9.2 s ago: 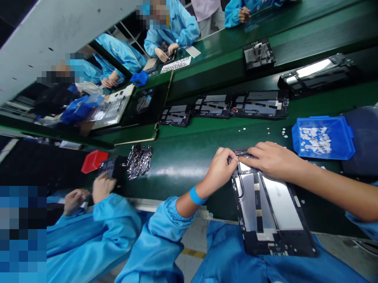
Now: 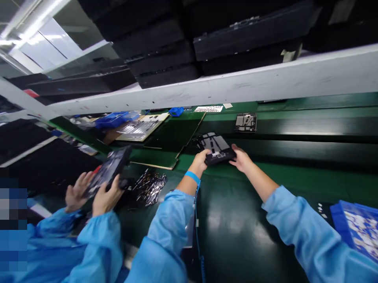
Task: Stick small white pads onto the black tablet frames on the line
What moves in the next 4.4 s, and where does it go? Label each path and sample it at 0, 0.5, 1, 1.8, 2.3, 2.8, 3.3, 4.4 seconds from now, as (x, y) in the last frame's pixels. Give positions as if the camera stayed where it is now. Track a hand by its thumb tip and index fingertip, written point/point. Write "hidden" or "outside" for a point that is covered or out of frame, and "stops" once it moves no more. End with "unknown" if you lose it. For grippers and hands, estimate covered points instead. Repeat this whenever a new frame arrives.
black tablet frame: (216, 148) outside outside outside outside outside outside outside
left hand: (212, 148)/(212, 150) outside/(269, 249) outside/(274, 244) (277, 237)/(279, 236) (280, 253)/(287, 262) (288, 257)/(281, 242) (283, 252)/(284, 255) (279, 249)/(280, 250)
right hand: (231, 145)/(230, 146) outside outside (305, 248)/(292, 234) (288, 246)/(276, 239) (290, 243)/(285, 246) (291, 251)/(280, 245) (335, 245)/(337, 254)

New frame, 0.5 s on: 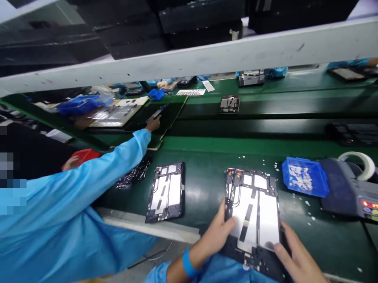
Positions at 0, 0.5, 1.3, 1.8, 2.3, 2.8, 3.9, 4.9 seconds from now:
black tablet frame: (254, 220) (257, 222) (261, 223) (262, 222) stops
left hand: (236, 219)/(234, 194) (240, 214)/(238, 192) (240, 187)/(241, 187) (240, 195)/(244, 199) (246, 197)/(242, 189) (242, 194)/(243, 196) (240, 193)/(241, 194) (239, 194)/(238, 195)
right hand: (273, 242)/(271, 217) (272, 237)/(276, 214) (256, 189)/(250, 183) (245, 189)/(238, 187) (247, 188)/(244, 191) (247, 191)/(241, 190) (274, 184)/(274, 189) (257, 187)/(256, 189)

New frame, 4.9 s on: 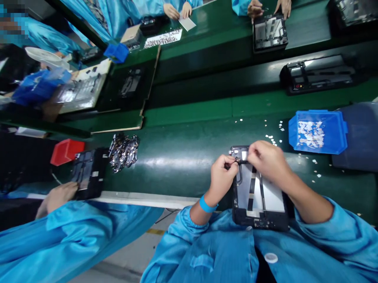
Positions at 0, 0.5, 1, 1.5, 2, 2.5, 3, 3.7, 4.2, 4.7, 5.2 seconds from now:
black tablet frame: (259, 188) (259, 189) (257, 187) (255, 187) (255, 188) (256, 188) (256, 188) (259, 186) (252, 184) (255, 185) (257, 188)
left hand: (235, 164)/(234, 166) (236, 165)/(237, 166) (235, 164)/(234, 165) (226, 164)/(230, 163) (231, 158)/(236, 152) (231, 157)/(238, 153) (228, 156)/(237, 153) (228, 159)/(237, 152) (224, 156)/(232, 147) (228, 155)/(234, 148) (229, 161)/(236, 156)
right hand: (255, 154)/(254, 157) (242, 161)/(242, 165) (305, 143)/(304, 146) (240, 151)/(243, 155) (243, 150)/(246, 157) (247, 155)/(242, 153) (253, 159)/(240, 158) (325, 187)/(312, 177) outside outside (344, 175)/(340, 179)

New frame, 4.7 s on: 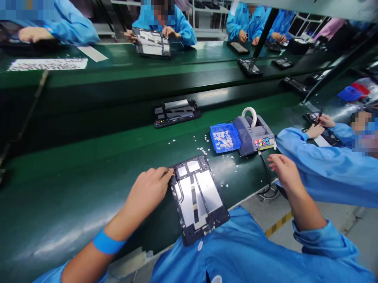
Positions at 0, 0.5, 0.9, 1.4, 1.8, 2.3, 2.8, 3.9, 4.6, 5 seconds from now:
black tablet frame: (198, 199) (195, 200) (196, 201) (199, 201) (199, 200) (201, 200) (201, 200) (202, 202) (200, 199) (147, 206)
small piece of white tape: hidden (244, 163) (176, 184) (174, 176) hidden hidden hidden hidden hidden hidden
left hand: (164, 181)/(171, 172) (162, 187)/(171, 179) (173, 182)/(173, 184) (170, 190)/(171, 193) (170, 183)/(172, 185) (173, 172)/(175, 176) (173, 172)/(175, 175) (175, 171)/(174, 168) (168, 202)/(165, 188) (121, 229)/(107, 209)
right hand: (271, 156)/(270, 155) (242, 163)/(244, 166) (177, 184)/(176, 188) (189, 171)/(178, 171) (190, 172)/(180, 171) (189, 170)/(179, 171) (189, 170)/(178, 170) (189, 172)/(180, 171) (215, 178)/(209, 170) (196, 206)/(187, 188)

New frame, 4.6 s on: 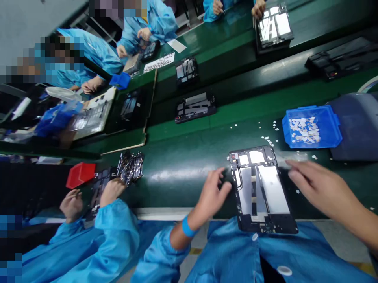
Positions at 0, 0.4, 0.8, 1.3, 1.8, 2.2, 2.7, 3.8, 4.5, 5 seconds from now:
black tablet frame: (260, 189) (213, 177) (169, 180) stops
black tablet frame: hidden (259, 185) (257, 187) (259, 187) (258, 188) (260, 187) (259, 192) (259, 186) (255, 189) (252, 192)
left hand: (228, 179)/(226, 166) (196, 186)/(188, 169) (175, 177)/(171, 165) (232, 160)/(237, 156) (234, 164)/(235, 157) (233, 163)/(235, 162) (236, 168)/(239, 167) (234, 166)/(237, 166) unknown
right hand: (285, 174)/(276, 162) (257, 196)/(249, 174) (252, 157)/(245, 153) (243, 156)/(235, 157) (237, 158)/(236, 161) (239, 160)/(237, 161) (240, 165)/(242, 168) (242, 160)/(241, 164) unknown

